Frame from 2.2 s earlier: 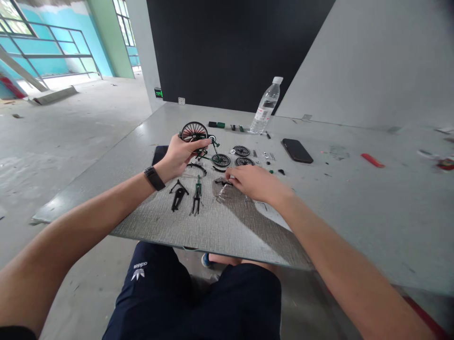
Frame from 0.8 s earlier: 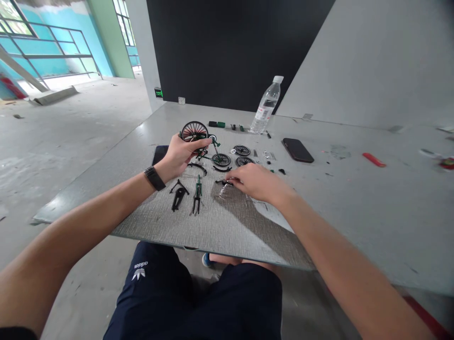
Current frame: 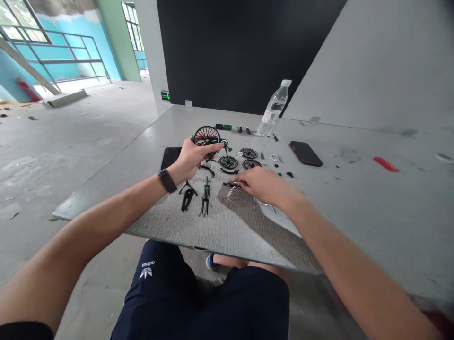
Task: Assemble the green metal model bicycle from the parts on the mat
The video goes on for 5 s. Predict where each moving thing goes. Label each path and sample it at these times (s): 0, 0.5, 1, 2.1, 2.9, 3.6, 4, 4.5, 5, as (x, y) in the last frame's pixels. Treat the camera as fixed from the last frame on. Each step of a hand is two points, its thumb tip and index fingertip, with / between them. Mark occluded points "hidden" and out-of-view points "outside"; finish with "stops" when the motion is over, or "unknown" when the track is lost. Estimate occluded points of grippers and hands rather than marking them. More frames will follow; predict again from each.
green model bicycle frame with rear wheel: (211, 144) (211, 144) (210, 144) (212, 145) (220, 152) (222, 154) (222, 153) (219, 150) (223, 155)
small black-handled screwdriver: hidden hidden hidden (245, 174) (241, 162) (240, 161) (241, 160) (243, 159) (249, 151)
left hand: (226, 144)/(217, 145) (226, 145)/(217, 144) (225, 144)/(217, 144) (226, 148)/(217, 146) (232, 157)/(228, 149) (233, 158)/(232, 150) (231, 156)/(231, 148) (228, 153)/(225, 145) (233, 157)/(227, 151)
right hand: (239, 181)/(232, 183) (239, 181)/(234, 185) (239, 181)/(234, 184) (239, 173)/(232, 174) (234, 160)/(231, 161) (235, 159)/(233, 162) (234, 158)/(234, 163) (238, 158)/(237, 158) (250, 153)/(241, 143)

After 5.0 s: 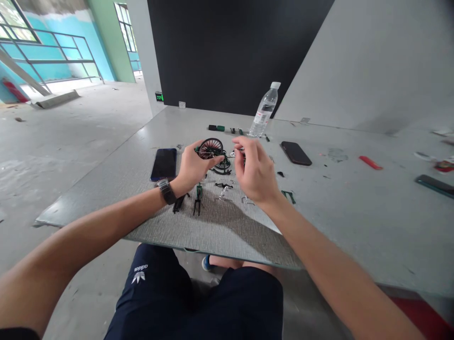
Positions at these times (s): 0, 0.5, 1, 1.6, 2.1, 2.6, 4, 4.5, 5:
green model bicycle frame with rear wheel: (214, 155) (214, 159) (214, 161) (214, 163) (215, 163) (213, 160) (212, 161) (213, 161) (204, 145)
small black-handled screwdriver: (238, 150) (235, 155) (241, 150) (232, 148) (231, 151) (228, 145) (233, 151) stops
left hand: (224, 157)/(218, 150) (228, 161)/(221, 158) (226, 161)/(220, 159) (224, 162)/(219, 160) (226, 162)/(219, 161) (220, 157)/(220, 157) (222, 160)/(218, 159) (224, 160)/(217, 161) (213, 148)/(209, 132)
right hand: (239, 153)/(230, 142) (236, 158)/(226, 148) (236, 149)/(231, 144) (228, 148)/(227, 142) (229, 150)/(224, 146) (222, 165)/(222, 130) (230, 152)/(232, 145) (225, 155)/(230, 147) (227, 154)/(228, 152)

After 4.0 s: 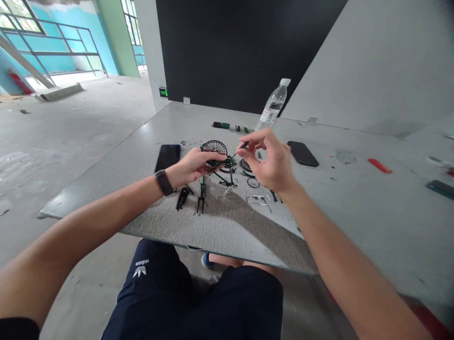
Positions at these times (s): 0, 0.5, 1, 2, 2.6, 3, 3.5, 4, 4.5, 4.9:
green model bicycle frame with rear wheel: (218, 159) (219, 158) (210, 142) (209, 140) (208, 139) (208, 140) stops
left hand: (228, 158)/(224, 157) (230, 158)/(224, 159) (219, 145)/(216, 129) (219, 143)/(214, 131) (219, 142)/(214, 132) (219, 143)/(215, 134) (219, 143)/(215, 136) (219, 144)/(215, 136) (219, 145)/(215, 139) (221, 145)/(216, 140)
right hand: (238, 150)/(240, 142) (233, 152)/(237, 144) (234, 152)/(235, 150) (233, 152)/(227, 149) (233, 153)/(226, 145) (232, 153)/(234, 151) (232, 153)/(234, 152) (232, 153)/(237, 153) (231, 153)/(235, 158) (233, 151)/(236, 161)

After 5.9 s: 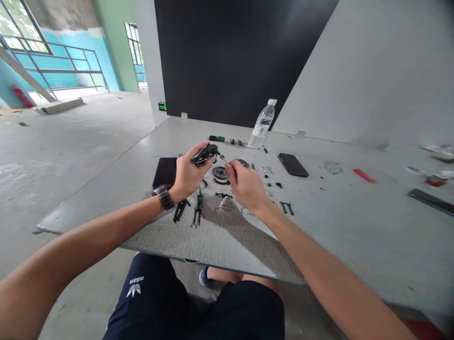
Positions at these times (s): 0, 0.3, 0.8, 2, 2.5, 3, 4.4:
green model bicycle frame with rear wheel: (206, 155) (207, 155) (209, 158) (212, 159) stops
small black-handled screwdriver: (226, 161) (226, 162) (227, 163) (242, 161) (243, 161) (240, 166) (240, 167)
left hand: (214, 157)/(212, 143) (213, 158)/(211, 142) (216, 161)/(215, 147) (221, 160)/(219, 155) (220, 158)/(218, 158) (222, 164)/(217, 158) (220, 165)/(219, 162)
right hand: (226, 165)/(226, 176) (228, 160)/(228, 174) (226, 166)/(229, 176) (227, 168)/(244, 171) (228, 167)/(244, 172) (227, 170)/(242, 176) (231, 169)/(242, 176)

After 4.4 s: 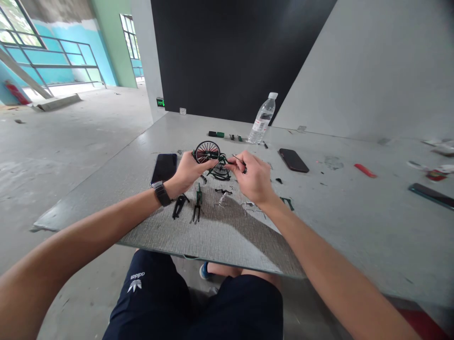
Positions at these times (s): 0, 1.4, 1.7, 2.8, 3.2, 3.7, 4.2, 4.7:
green model bicycle frame with rear wheel: (212, 157) (222, 147) (225, 147) (231, 145) (233, 149) (233, 150) (232, 154) (229, 148)
small black-handled screwdriver: (240, 162) (241, 160) (242, 167) (254, 148) (260, 149) (260, 147) (263, 154) (257, 153)
left hand: (220, 161)/(219, 158) (224, 162)/(219, 165) (218, 161)/(213, 169) (220, 166)/(217, 170) (222, 168)/(219, 172) (223, 168)/(220, 173) (220, 169)/(217, 174) (215, 165)/(217, 168)
right hand: (230, 165)/(242, 172) (231, 162)/(245, 173) (225, 165)/(243, 174) (235, 152)/(254, 165) (244, 150)/(259, 163) (244, 149)/(260, 162) (250, 156)/(252, 167) (236, 164)/(240, 177)

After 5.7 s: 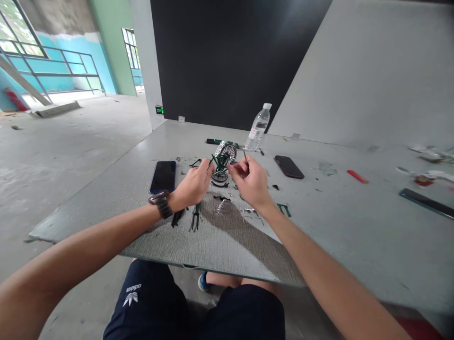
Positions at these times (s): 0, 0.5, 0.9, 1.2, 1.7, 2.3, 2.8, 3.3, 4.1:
small black-handled screwdriver: (246, 159) (231, 168) (250, 159) (251, 160) (252, 159) (250, 163) (248, 164) (232, 174) (230, 176)
right hand: (229, 165)/(246, 172) (219, 173)/(233, 180) (232, 161)/(242, 165) (234, 160)/(239, 163) (234, 160)/(239, 162) (238, 161)/(239, 162) (241, 162)/(239, 162) (225, 175)/(228, 175) (222, 179)/(228, 180)

